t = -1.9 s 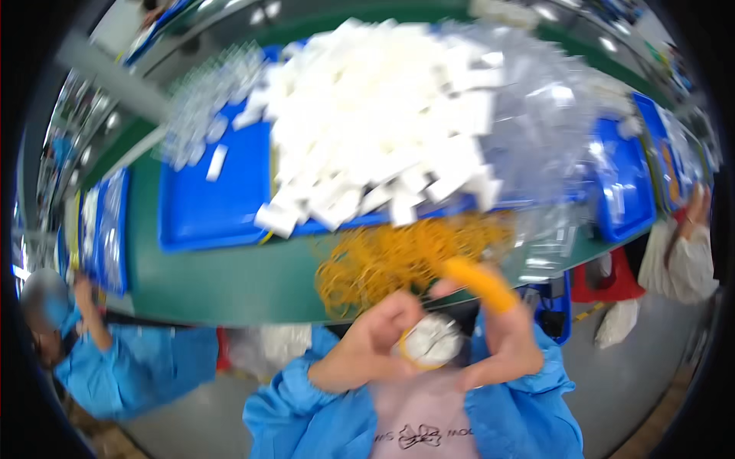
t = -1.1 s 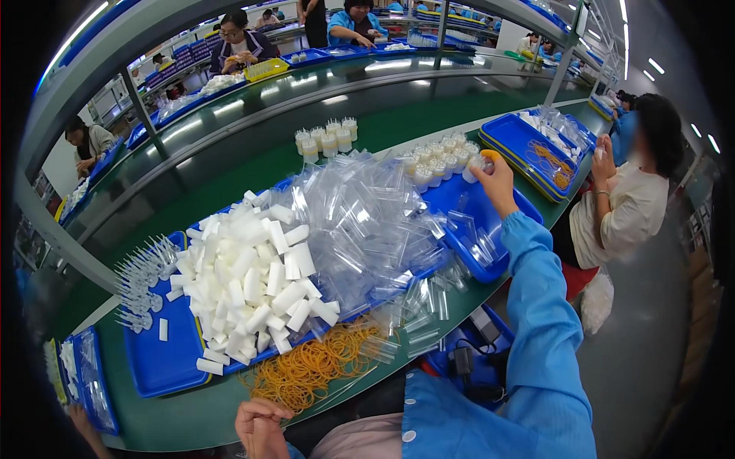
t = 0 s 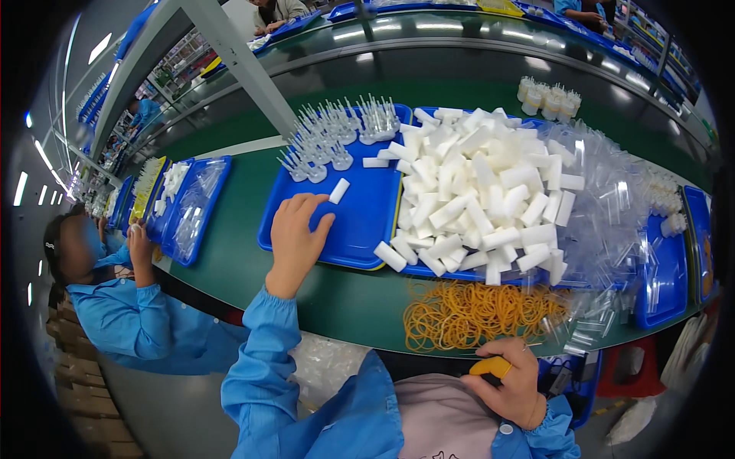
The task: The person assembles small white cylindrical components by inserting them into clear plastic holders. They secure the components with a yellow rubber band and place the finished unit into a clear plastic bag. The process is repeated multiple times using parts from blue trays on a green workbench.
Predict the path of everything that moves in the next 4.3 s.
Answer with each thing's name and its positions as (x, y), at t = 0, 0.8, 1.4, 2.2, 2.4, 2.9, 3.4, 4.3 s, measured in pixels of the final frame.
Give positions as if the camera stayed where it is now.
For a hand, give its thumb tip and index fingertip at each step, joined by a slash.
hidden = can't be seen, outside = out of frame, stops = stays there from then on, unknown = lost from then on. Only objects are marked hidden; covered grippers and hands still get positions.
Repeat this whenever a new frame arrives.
round plastic holder with prongs: hidden hidden (319, 169) (470, 100) (464, 107) (433, 234) (461, 378) (470, 387)
white wedge-shaped insert: hidden hidden hidden (576, 149) (585, 143) (589, 151) (543, 345) (512, 373)
left hand: (328, 216)/(325, 195) (336, 158)/(336, 148) (330, 194)/(330, 185) (474, 142)/(476, 117) (465, 141)/(472, 115) (421, 259)/(415, 239) (441, 392)/(433, 385) (448, 405)/(457, 387)
right hand: (465, 381)/(481, 371) (388, 265)/(379, 248) (492, 218)/(454, 178) (578, 153)/(562, 118) (581, 146)/(571, 113) (612, 152)/(604, 133) (558, 340)/(558, 327) (528, 369)/(528, 354)

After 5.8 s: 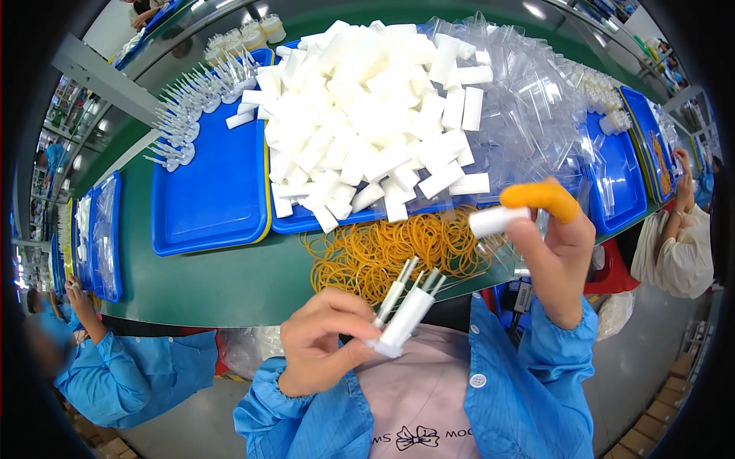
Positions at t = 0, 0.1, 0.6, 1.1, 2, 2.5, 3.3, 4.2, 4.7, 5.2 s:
round plastic holder with prongs: (400, 320) (409, 328) (427, 326) (430, 324) (402, 297) (394, 294) (428, 324) (393, 292) (427, 320) (421, 313)
white wedge-shaped insert: (408, 318) (420, 330) (438, 329) hidden hidden hidden hidden hidden hidden hidden
white wedge-shaped insert: (497, 220) (503, 240) (480, 255) (445, 327) (410, 296) (400, 293) hidden hidden hidden hidden
white wedge-shaped insert: (470, 184) (470, 184) (470, 184) (470, 184) (466, 186) (498, 198) (483, 272) hidden hidden hidden
white wedge-shaped insert: (441, 180) (441, 180) (441, 180) (441, 180) (441, 180) (441, 180) (441, 180) (457, 216) (471, 244) (444, 311)
left hand: (379, 346)/(374, 333) (385, 356)/(388, 345) (399, 354)/(416, 344) (410, 351)/(421, 335) (383, 323)/(381, 306) (374, 326)/(369, 308) (398, 357)/(419, 352) (370, 319)/(369, 300) (402, 348)/(417, 337) (413, 354)/(427, 345)
right hand: (506, 222)/(507, 195) (523, 227)/(504, 209) (503, 228)/(485, 221) (452, 308)/(453, 292) (477, 202)/(481, 177) (500, 216)/(513, 196) (498, 256)/(491, 234) (455, 239)/(442, 218) (481, 236)/(473, 207) (453, 299)/(453, 283)

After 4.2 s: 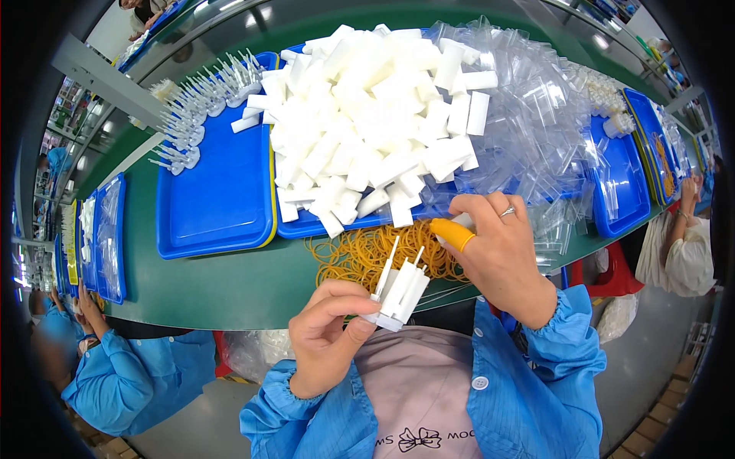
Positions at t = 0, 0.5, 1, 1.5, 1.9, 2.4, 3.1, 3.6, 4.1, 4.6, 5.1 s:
round plastic holder with prongs: (396, 297) (431, 325) (424, 318) (422, 330) (409, 308) (425, 321) (427, 339) (415, 319) (398, 305) (425, 316) (426, 311)
white wedge-shaped insert: (461, 221) (475, 250) (448, 316) (429, 330) hidden hidden hidden hidden hidden hidden hidden
white wedge-shaped insert: hidden hidden hidden (447, 151) (448, 158) (473, 250) (437, 343) hidden hidden hidden hidden
clear plastic sleeve: hidden hidden hidden hidden hidden hidden hidden hidden hidden (485, 279) (478, 295)
left hand: (374, 324)/(373, 305) (406, 353)/(420, 342) (416, 358)/(430, 350) (403, 343)/(399, 330) (384, 331)/(387, 321) (399, 359)/(420, 347) (406, 371)/(427, 369) (418, 360)/(385, 300) (395, 342)/(362, 284) (418, 357)/(402, 300) (421, 350)/(410, 301)
right hand: (458, 244)/(445, 224) (484, 243)/(476, 213) (456, 305)/(456, 289) (443, 311)/(442, 286) (468, 166)/(468, 145) (492, 227)/(479, 216) (441, 337)/(446, 316) (457, 303)/(460, 281) (468, 259)/(477, 237) (510, 288)/(529, 204) (469, 320)/(474, 275)

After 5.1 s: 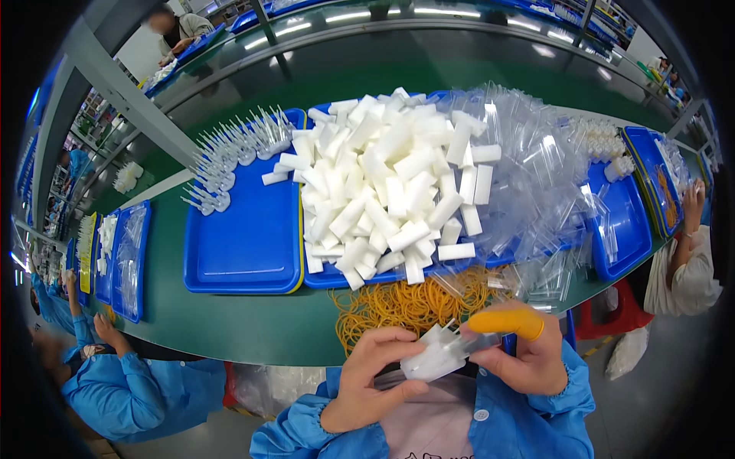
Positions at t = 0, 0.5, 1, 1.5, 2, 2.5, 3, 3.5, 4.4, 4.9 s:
round plastic holder with prongs: (433, 355) (426, 350) (426, 347) (427, 350) (430, 343) (426, 349) (430, 355) (434, 356) (403, 323) (445, 346)
clear plastic sleeve: (478, 341) (490, 335) (488, 327) (472, 339) (479, 332) (471, 345) (444, 364) (443, 365) (408, 333) (454, 356)
left hand: (428, 387)/(420, 346) (424, 380)/(411, 348) (423, 379)/(412, 340) (420, 380)/(418, 347) (419, 374)/(404, 324) (411, 383)/(400, 336) (417, 387)/(390, 319) (426, 389)/(405, 326) (388, 353)/(363, 296) (433, 375)/(431, 328)
right hand: (470, 361)/(474, 324) (503, 328)/(514, 298) (491, 341)/(508, 286) (468, 357)/(477, 319) (486, 344)/(497, 305) (492, 349)/(499, 320) (471, 368)/(478, 349) (463, 372)/(470, 354) (499, 321)/(505, 298) (508, 336)/(510, 298)

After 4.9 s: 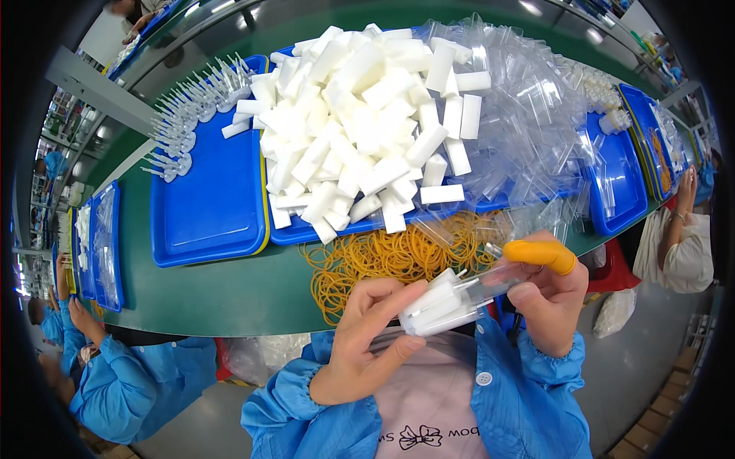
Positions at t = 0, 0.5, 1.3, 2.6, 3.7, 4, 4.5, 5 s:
round plastic holder with prongs: (435, 306) (442, 323) (439, 317) (395, 288) (419, 287) (415, 284) (428, 309) (392, 285)
clear plastic sleeve: (496, 281) (495, 312) (448, 324) (410, 298) hidden hidden hidden hidden
clear plastic sleeve: hidden hidden hidden (481, 233) (476, 273) (464, 277) (437, 315) (403, 298)
left hand: (423, 341)/(417, 285) (429, 352)/(431, 309) (417, 349)/(410, 300) (377, 324)/(353, 277) (409, 324)/(393, 278) (400, 319)/(389, 271) (412, 346)/(399, 296) (379, 325)/(358, 280)
right hand: (507, 295)/(510, 250) (503, 328)/(508, 280) (475, 339)/(485, 311) (494, 236)/(496, 197) (495, 278)/(500, 240) (488, 277)/(494, 249) (465, 316)/(474, 297) (466, 237)/(481, 219)

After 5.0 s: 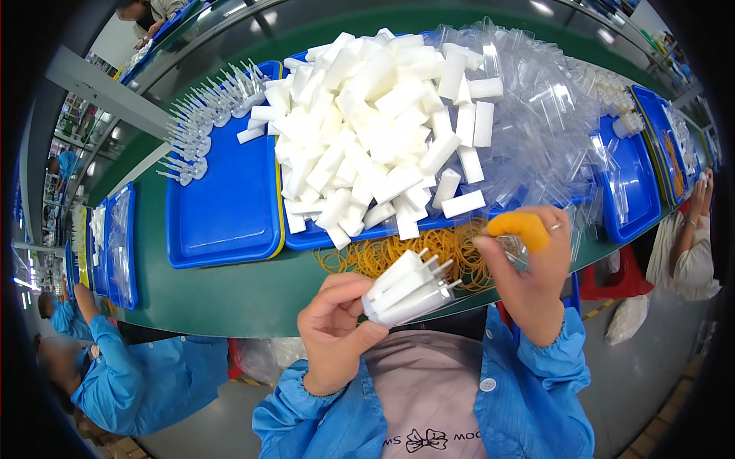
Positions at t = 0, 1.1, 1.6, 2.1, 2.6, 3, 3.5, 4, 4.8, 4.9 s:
round plastic holder with prongs: (404, 291) (427, 300) (437, 310) (440, 306) (436, 316) (442, 323) (442, 317) (397, 287) (402, 288) (406, 291)
clear plastic sleeve: hidden (502, 253) (488, 281) (485, 300) (484, 312) (455, 328) (449, 323) (407, 299) hidden hidden
left hand: (390, 331)/(371, 286) (416, 339)/(395, 293) (429, 348)/(418, 298) (424, 337)/(423, 297) (409, 346)/(408, 293) (421, 359)/(414, 308) (422, 349)/(399, 284) (371, 320)/(344, 265) (379, 324)/(352, 274) (384, 326)/(357, 277)
right hand: (478, 245)/(493, 227) (517, 253)/(520, 216) (502, 295)/(513, 241) (498, 311)/(512, 261) (500, 314)/(515, 284) (479, 340)/(494, 309) (469, 336)/(482, 306) (480, 227)/(467, 205) (509, 242)/(522, 224) (516, 248)/(530, 228)

